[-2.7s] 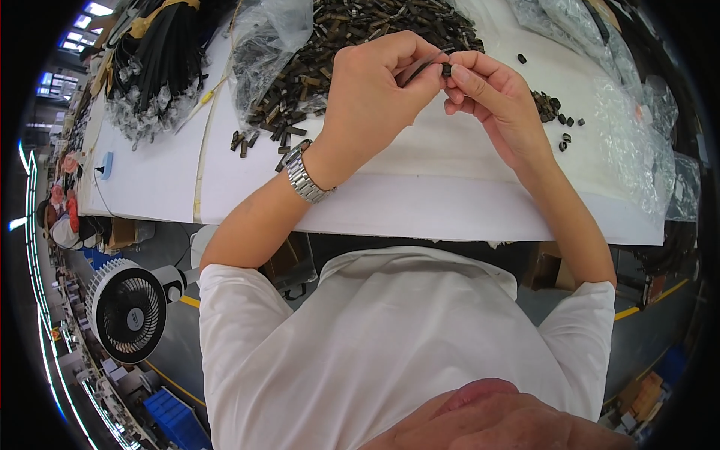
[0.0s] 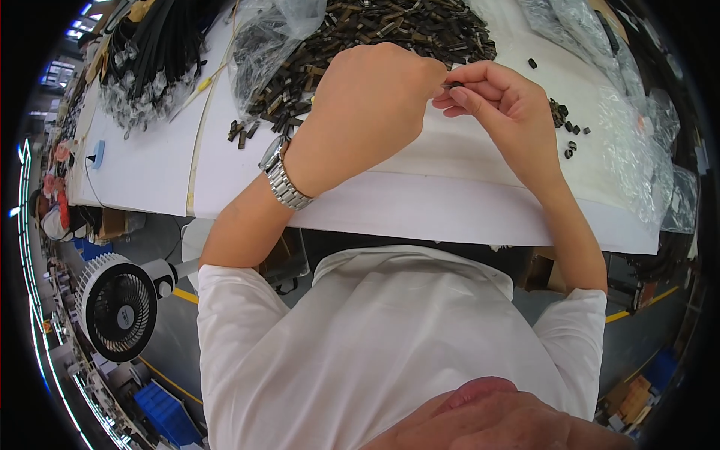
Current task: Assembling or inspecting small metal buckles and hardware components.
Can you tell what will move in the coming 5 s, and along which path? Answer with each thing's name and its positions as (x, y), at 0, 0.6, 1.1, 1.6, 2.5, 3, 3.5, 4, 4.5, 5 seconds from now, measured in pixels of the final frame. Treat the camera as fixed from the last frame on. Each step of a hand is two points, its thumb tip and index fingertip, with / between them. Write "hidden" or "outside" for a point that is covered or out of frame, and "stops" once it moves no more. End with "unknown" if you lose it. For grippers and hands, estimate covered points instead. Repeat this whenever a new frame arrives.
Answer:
metal thread snips with yellow end: hidden (448, 98) (439, 75) (450, 105) (438, 73) (392, 81) (394, 83) (392, 39) (412, 40) (410, 52)
small dark keeper loop: (453, 87) (475, 98) (470, 71) (474, 106) (507, 84) (536, 73) stops
small dark keeper loop: hidden hidden hidden hidden hidden hidden hidden (449, 63) (461, 66) (454, 80)
left hand: (431, 82)/(422, 86) (464, 99)/(451, 126) (454, 82)/(445, 92) (460, 115)/(453, 112) (436, 80)/(429, 70) (383, 84)/(389, 75) (390, 82)/(395, 73) (440, 56)/(438, 48) (454, 59)/(451, 62) (450, 79)/(447, 76)
right hand: (459, 88)/(450, 79) (491, 96)/(457, 85) (477, 84)/(470, 72) (469, 94)/(459, 83) (510, 82)/(500, 77) (474, 104)/(471, 96) (444, 103)/(437, 95) (454, 77)/(439, 73) (477, 66)/(467, 62) (467, 78)/(461, 74)

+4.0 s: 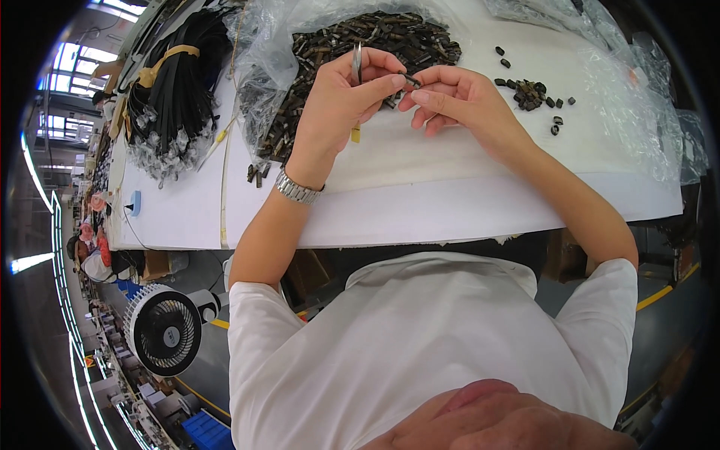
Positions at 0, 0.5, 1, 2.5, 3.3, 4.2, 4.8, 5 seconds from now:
metal thread snips with yellow end: (357, 74) (373, 70) (376, 80) (405, 88) (431, 99) (394, 97) (382, 89) (385, 92)
small dark keeper loop: (412, 80) (422, 80) (422, 94) (423, 87) hidden (436, 111) (427, 97) (427, 100)
left hand: (401, 77)/(399, 69) (412, 76)/(414, 78) (415, 94)/(416, 92) (410, 95)/(401, 93) (425, 95)/(419, 92) (432, 106)/(432, 105) (421, 98)/(419, 93) (421, 100)/(419, 95)
right hand: (418, 93)/(409, 91) (436, 75)/(430, 74) (432, 89)/(428, 87) (430, 87)/(424, 91) (451, 76)/(441, 78) (438, 96)/(430, 103) stops

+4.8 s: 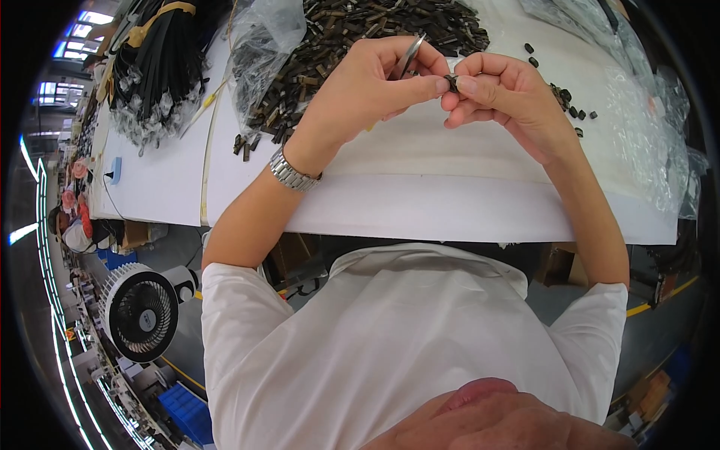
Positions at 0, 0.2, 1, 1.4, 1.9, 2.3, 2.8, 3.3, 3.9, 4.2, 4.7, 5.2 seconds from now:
metal thread snips with yellow end: (402, 65) (404, 70) (404, 73) (404, 68) (413, 84) (420, 70) (424, 80) (391, 61) (408, 93) (384, 58) (431, 75) (435, 86)
small dark keeper loop: (452, 83) (451, 87) (457, 94) (457, 93) (459, 114) (448, 86) (448, 81) (456, 73) (455, 74) (449, 75) (455, 63) (441, 75)
left hand: (446, 83)/(442, 77) (445, 85)/(442, 79) (446, 85)/(453, 88) (446, 83)/(450, 84) (457, 119)/(448, 114) (442, 101)/(423, 93) (446, 92)/(430, 82) (448, 72)/(453, 66) (436, 73)/(440, 59) (436, 73)/(433, 65) (425, 81)/(434, 63) (417, 93)/(417, 90)
right hand: (469, 76)/(452, 83) (466, 81)/(452, 88) (473, 89)/(461, 96) (475, 84)/(456, 94) (466, 117)/(472, 119) (458, 94)/(460, 94) (457, 89)/(453, 83) (472, 74)/(468, 63) (471, 70)/(453, 68) (465, 74)/(448, 77) (473, 57)/(457, 62) (446, 81)/(447, 74)

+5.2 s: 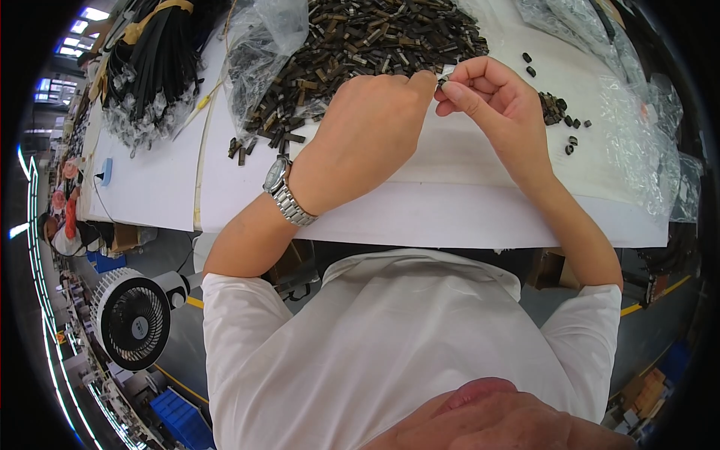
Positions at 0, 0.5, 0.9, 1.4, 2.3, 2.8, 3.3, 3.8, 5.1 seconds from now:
metal thread snips with yellow end: (436, 94) (439, 106) (441, 116) (437, 111) (452, 106) (453, 105) (438, 84) (384, 45) (392, 72)
small dark keeper loop: (442, 83) (443, 89) (454, 114) (450, 108) (460, 104) (465, 103) hidden hidden hidden
left hand: (417, 100)/(417, 97) (411, 100)/(409, 101) (434, 121)/(420, 136) (433, 109)/(415, 127) (446, 111)/(434, 138) (434, 107)/(443, 100) (450, 97)/(440, 118) (402, 46)/(391, 49) (426, 80)/(429, 73)
right hand: (447, 89)/(448, 83) (450, 99)/(447, 85) (465, 114)/(450, 108) (459, 109)/(444, 103) (467, 111)/(454, 98) (473, 104)/(464, 86) (524, 111)/(549, 126) (413, 90)/(424, 77) (445, 86)/(432, 97)

